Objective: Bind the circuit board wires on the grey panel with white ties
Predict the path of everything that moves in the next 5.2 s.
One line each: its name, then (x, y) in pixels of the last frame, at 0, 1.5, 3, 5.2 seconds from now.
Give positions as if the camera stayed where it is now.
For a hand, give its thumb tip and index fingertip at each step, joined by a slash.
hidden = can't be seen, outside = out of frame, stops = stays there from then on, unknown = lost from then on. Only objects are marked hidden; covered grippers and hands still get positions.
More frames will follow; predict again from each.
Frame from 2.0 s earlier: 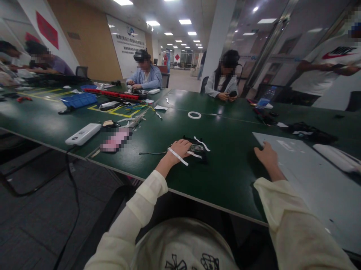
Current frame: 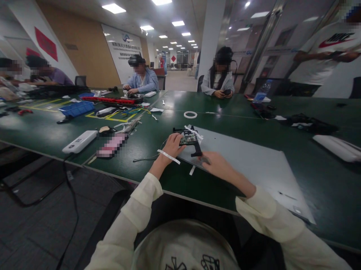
grey metal panel: (243, 165) (243, 166) (227, 156) (197, 157)
circuit board in black frame with wires: (188, 140) (187, 141) (190, 146) (200, 144)
white tie strip: (192, 170) (202, 162) (265, 139) (230, 135)
left hand: (185, 146)/(184, 137) (185, 146)/(184, 138) (188, 151)/(188, 143) (206, 224)/(220, 208)
right hand: (203, 162)/(197, 162) (206, 162)/(200, 161) (254, 146)/(269, 138) (227, 145)/(234, 134)

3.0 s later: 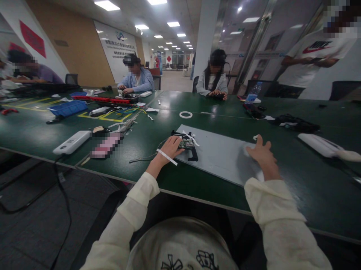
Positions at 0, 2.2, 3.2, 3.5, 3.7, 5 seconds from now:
grey metal panel: (221, 154) (192, 156) stops
circuit board in black frame with wires: (186, 145) (195, 141) (196, 148) stops
white tie strip: (167, 157) hidden (171, 139) (172, 140) (168, 138) (169, 141)
white tie strip: (256, 137) (224, 134) (219, 130) (199, 130) (204, 130) (205, 131)
left hand: (183, 150)/(184, 142) (200, 215)/(213, 200) (190, 155)/(190, 133) (191, 153)/(190, 131) (187, 135)/(182, 127) (189, 153)/(189, 130)
right hand: (245, 145)/(259, 137) (221, 144)/(228, 133) (214, 142)/(221, 128) (200, 148)/(205, 126) (203, 153)/(210, 128) (204, 153)/(212, 129)

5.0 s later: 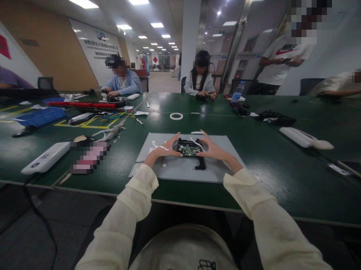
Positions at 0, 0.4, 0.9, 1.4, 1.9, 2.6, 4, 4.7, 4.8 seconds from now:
white tie strip: (160, 146) (176, 145) (184, 149) (185, 149) (185, 149) (184, 149) (179, 160) stops
white tie strip: (197, 133) (211, 132) (208, 133) (208, 133) (208, 133) (210, 134) (205, 150) stops
left hand: (182, 157)/(180, 133) (188, 142)/(191, 137) (190, 144)/(194, 139) (191, 145)/(195, 140) (191, 146)/(194, 140) (190, 146)/(193, 140) (200, 152)/(198, 159) stops
right hand: (198, 156)/(203, 130) (206, 143)/(213, 129) (203, 151)/(210, 132) (205, 150)/(211, 132) (203, 150)/(212, 131) (204, 147)/(212, 132) (208, 147)/(209, 149) (217, 141)/(211, 141) (213, 144)/(208, 144)

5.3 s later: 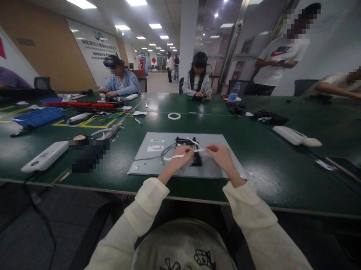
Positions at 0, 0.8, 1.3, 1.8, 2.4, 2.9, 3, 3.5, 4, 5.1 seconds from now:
white tie strip: (175, 157) (176, 159) (181, 162) (181, 162) (183, 164) (183, 163) (182, 163) (182, 163) (181, 163) (192, 158)
white tie strip: (199, 151) (202, 154) (199, 156) (200, 157) (199, 157) (199, 157) (199, 157) (201, 158) (202, 158) hidden
left hand: (194, 150)/(193, 157) (197, 151)/(195, 160) (194, 154)/(191, 159) (194, 155)/(189, 158) (194, 158)/(189, 159) (193, 158)/(188, 159) (193, 158)/(188, 159) (193, 158)/(188, 159) (190, 158)/(185, 159) (186, 156)/(185, 157)
right hand: (206, 149)/(206, 150) (206, 148)/(202, 153) (204, 154)/(205, 160) (207, 155)/(208, 160) (204, 157)/(208, 158) (205, 156)/(208, 144) (206, 156)/(208, 143) (213, 155)/(210, 144) (216, 154)/(210, 143) (199, 151)/(195, 150)

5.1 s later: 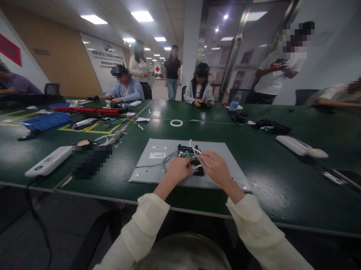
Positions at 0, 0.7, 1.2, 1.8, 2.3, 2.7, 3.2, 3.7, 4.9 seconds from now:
grey metal panel: (188, 164) (188, 164) (188, 164) (188, 164) (188, 164) (188, 164) (188, 164) (188, 164) (233, 162)
white tie strip: (195, 167) (172, 152) (172, 151) (174, 150) (174, 152) (173, 153) (173, 155) (172, 154) (212, 141)
left hand: (188, 164)/(187, 166) (172, 145)/(172, 145) (172, 145)/(173, 148) (175, 149)/(173, 150) (175, 149)/(174, 151) (172, 149)/(172, 150) (172, 150)/(171, 151) (170, 148)/(169, 149) (163, 147)/(163, 149)
right hand: (201, 160)/(197, 159) (177, 158)/(175, 157) (177, 160)/(175, 160) (175, 159)/(170, 154) (177, 159)/(173, 156) (175, 161)/(172, 160) (172, 164)/(170, 163) (167, 175)/(163, 169) (196, 151)/(195, 145)

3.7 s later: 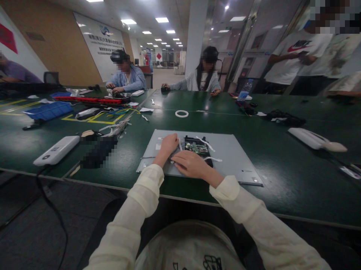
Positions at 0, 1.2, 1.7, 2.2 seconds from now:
grey metal panel: (197, 156) (245, 154) (278, 162) (275, 156)
white tie strip: (180, 146) (221, 133) (221, 133) hidden
left hand: (177, 140)/(176, 140) (170, 138)/(169, 140) stops
right hand: (176, 166)/(171, 161) (205, 143)/(203, 137) (232, 140)/(234, 136) (242, 143)/(248, 137)

